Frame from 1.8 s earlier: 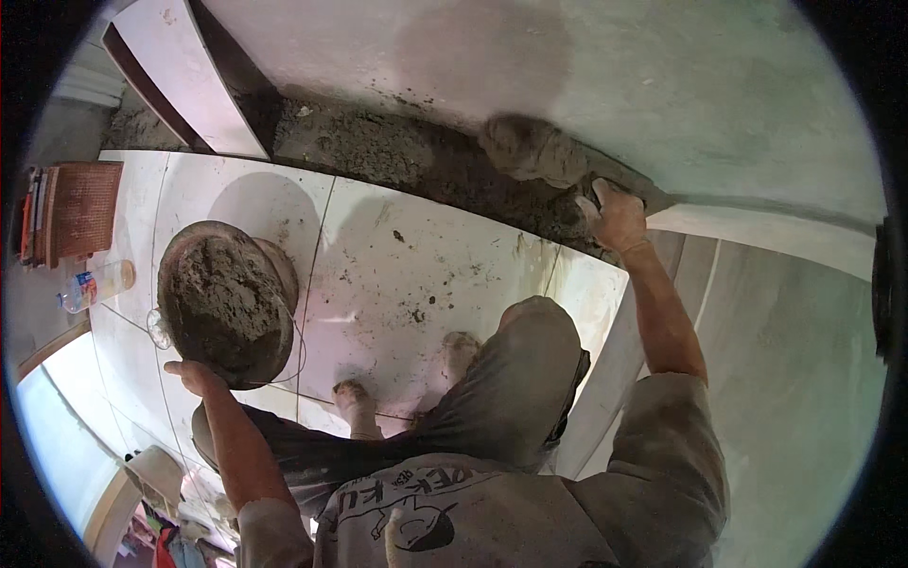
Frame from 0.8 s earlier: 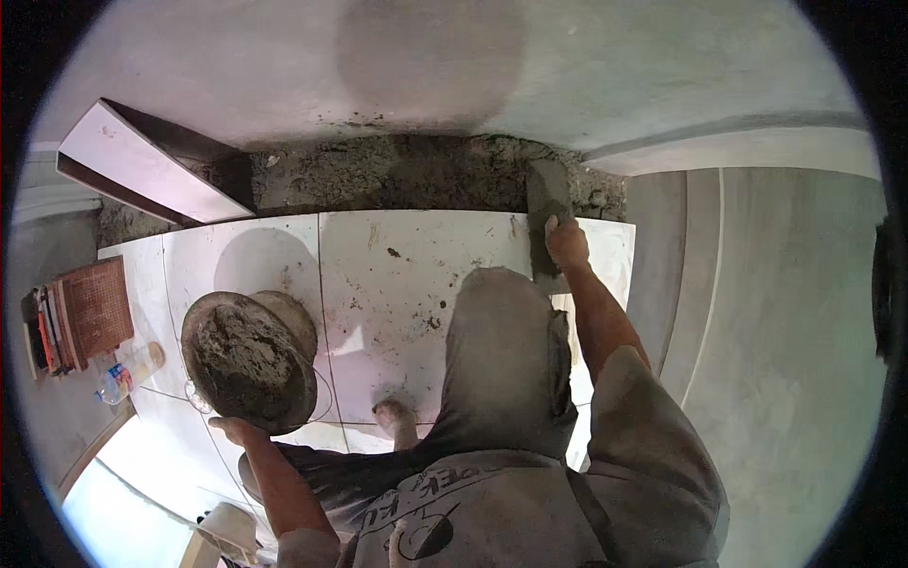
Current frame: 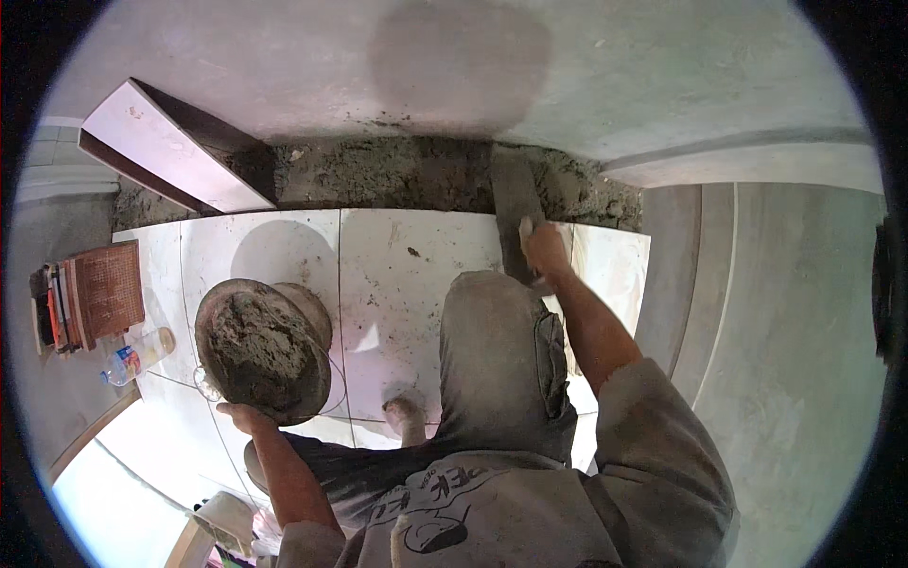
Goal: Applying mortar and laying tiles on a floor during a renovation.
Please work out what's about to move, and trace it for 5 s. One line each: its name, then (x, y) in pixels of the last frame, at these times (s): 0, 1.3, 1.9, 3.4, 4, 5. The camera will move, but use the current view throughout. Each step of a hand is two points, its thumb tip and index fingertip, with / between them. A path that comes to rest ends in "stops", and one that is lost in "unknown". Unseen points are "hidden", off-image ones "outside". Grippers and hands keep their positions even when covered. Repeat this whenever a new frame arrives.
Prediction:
rectangular steel trowel: (521, 220) (367, 209) (499, 191) (290, 325) (315, 358) (306, 379)
round mortar bucket with wire handle: (264, 351) (277, 347) (275, 354) (260, 355) (258, 356) (277, 337)
left hand: (215, 404)/(243, 406) (222, 402)/(249, 396) (222, 410)/(251, 411) (227, 397)/(255, 384) stops
right hand: (521, 227)/(533, 237) (362, 197)/(374, 218) (495, 191)/(514, 180) (297, 354)/(298, 331) (288, 359)/(306, 339) (279, 374)/(306, 355)

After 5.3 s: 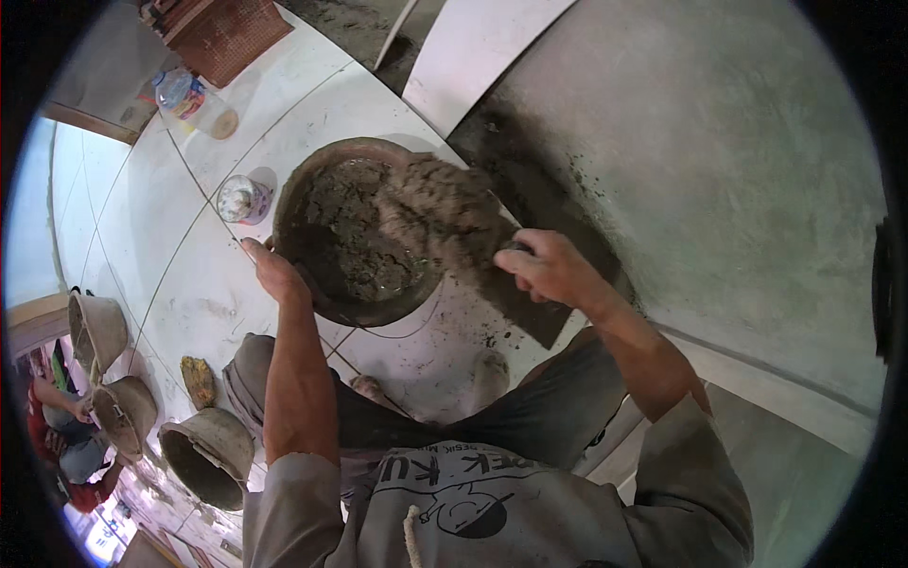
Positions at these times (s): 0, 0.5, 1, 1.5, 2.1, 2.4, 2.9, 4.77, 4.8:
rectangular steel trowel: (497, 264) (581, 204) (564, 203) (563, 221) (580, 270) (594, 266) (565, 222) stops
round mortar bucket with wire handle: (359, 231) (353, 234) (349, 238) (347, 242) (346, 240) (350, 240) (340, 245) stops
left hand: (244, 242)/(274, 240) (243, 238)/(259, 244) (244, 235)/(256, 248) (240, 244)/(253, 257) (243, 239)/(256, 251) (248, 235)/(254, 252) stops
right hand: (500, 258)/(515, 268) (564, 225)/(576, 208) (568, 210)/(581, 206) (550, 224)/(564, 224) (575, 273)/(589, 272) (599, 275)/(614, 277) (560, 217)/(575, 220) stops

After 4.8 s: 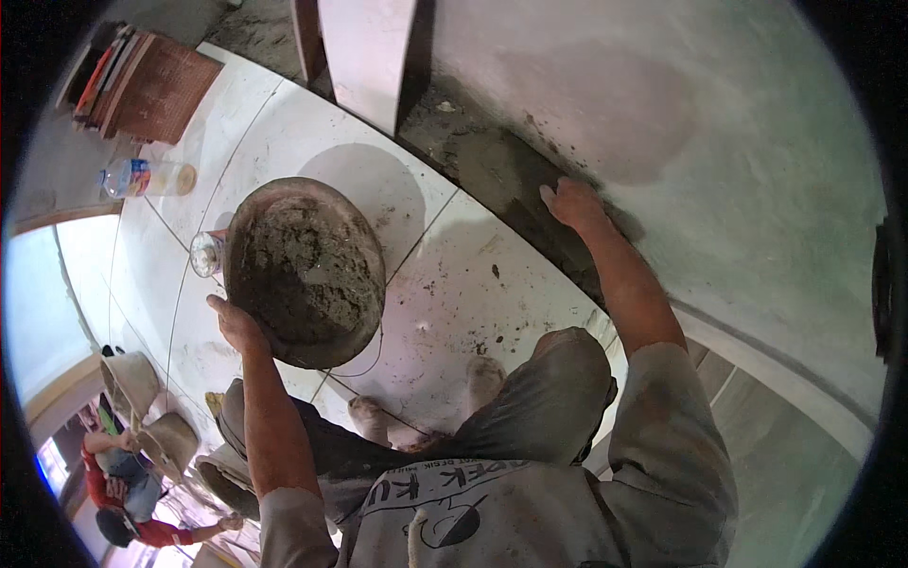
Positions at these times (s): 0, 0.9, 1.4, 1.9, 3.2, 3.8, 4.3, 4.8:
rectangular steel trowel: (550, 196) (560, 209) (628, 302) (606, 260) (641, 320) (593, 256) (632, 311) (661, 339)
round mortar bucket with wire handle: (304, 273) (294, 274) (290, 273) (286, 273) (276, 272) stops
right hand: (552, 198)/(572, 198) (544, 215)/(562, 217) (628, 309)/(642, 305) (601, 259)/(615, 261) (643, 328)/(654, 322) (594, 270)/(607, 271) (627, 320)/(641, 320) (662, 346)/(674, 335)

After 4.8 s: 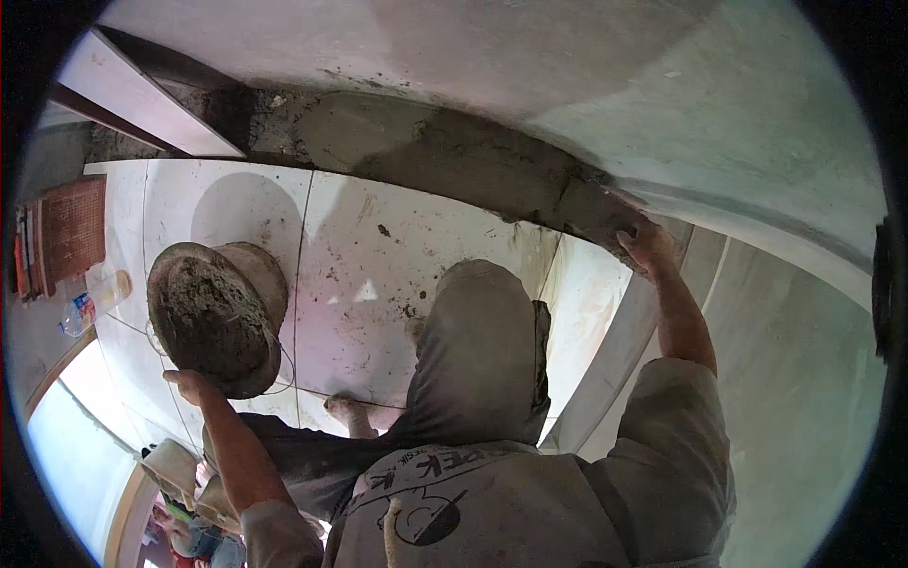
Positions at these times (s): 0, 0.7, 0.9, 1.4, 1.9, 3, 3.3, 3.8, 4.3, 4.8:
rectangular steel trowel: (617, 227) (472, 172) (531, 211) (565, 234) (455, 198) (557, 226) (522, 212) (400, 157) (551, 199) (549, 259)
right hand: (620, 236)/(632, 217) (455, 168)/(477, 166) (523, 195)/(540, 193) (570, 226)/(575, 237) (450, 190)/(455, 201) (561, 219)/(570, 228) (523, 208)/(525, 222) (380, 161)/(404, 151) (537, 205)/(553, 194) (557, 263)/(570, 252)

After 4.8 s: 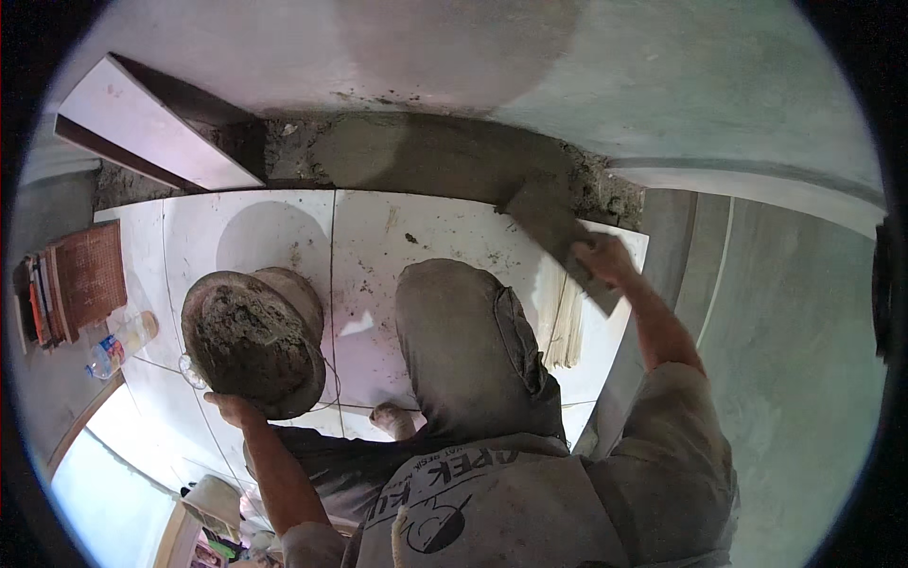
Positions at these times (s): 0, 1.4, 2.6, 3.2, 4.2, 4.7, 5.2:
rectangular steel trowel: (567, 246) (246, 274) (306, 389) (294, 382) (421, 305) (602, 234) (611, 231)
round mortar bucket with wire handle: (254, 344) (263, 330) (248, 346) (255, 336) (268, 321) (256, 332) (252, 336)
left hand: (204, 394)/(229, 393) (211, 387)/(233, 371) (216, 388)/(238, 364) (223, 387)/(231, 362) (214, 391)/(229, 373) (205, 397)/(227, 377) (204, 400)/(227, 386)
right hand: (575, 247)/(586, 237) (273, 303)/(264, 281) (286, 383)/(306, 385) (272, 372)/(288, 374) (446, 309)/(463, 311) (579, 236)/(587, 240) (578, 247)/(594, 242)

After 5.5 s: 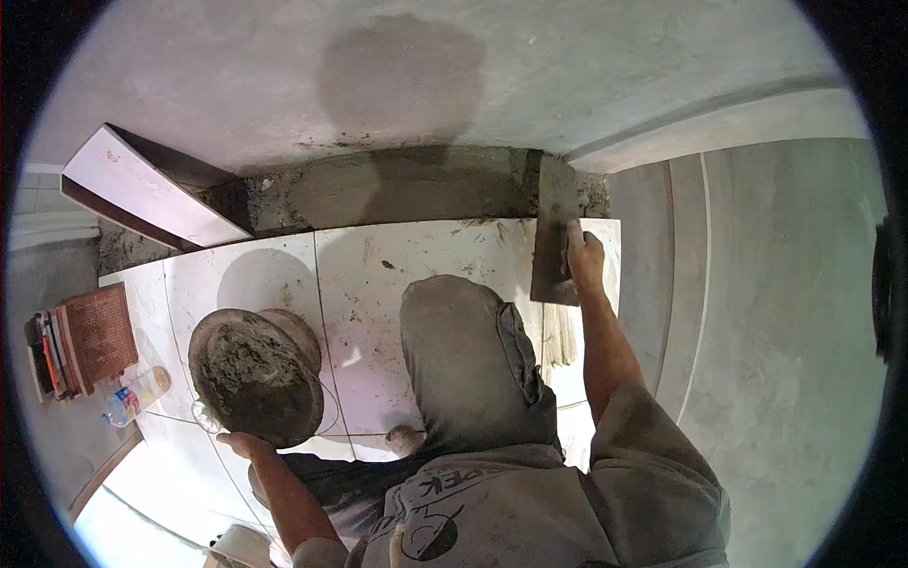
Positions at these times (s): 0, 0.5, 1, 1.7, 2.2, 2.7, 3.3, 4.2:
rectangular steel trowel: (558, 230) (509, 217) (522, 222) (522, 215) (428, 224) (509, 236) (439, 233) (473, 233)
right hand: (572, 226)/(570, 238) (514, 208)/(519, 227) (530, 220)/(539, 234) (524, 223)/(532, 224) (441, 237)/(460, 222) (507, 236)/(511, 239) (446, 229)/(448, 238) (486, 244)/(493, 249)

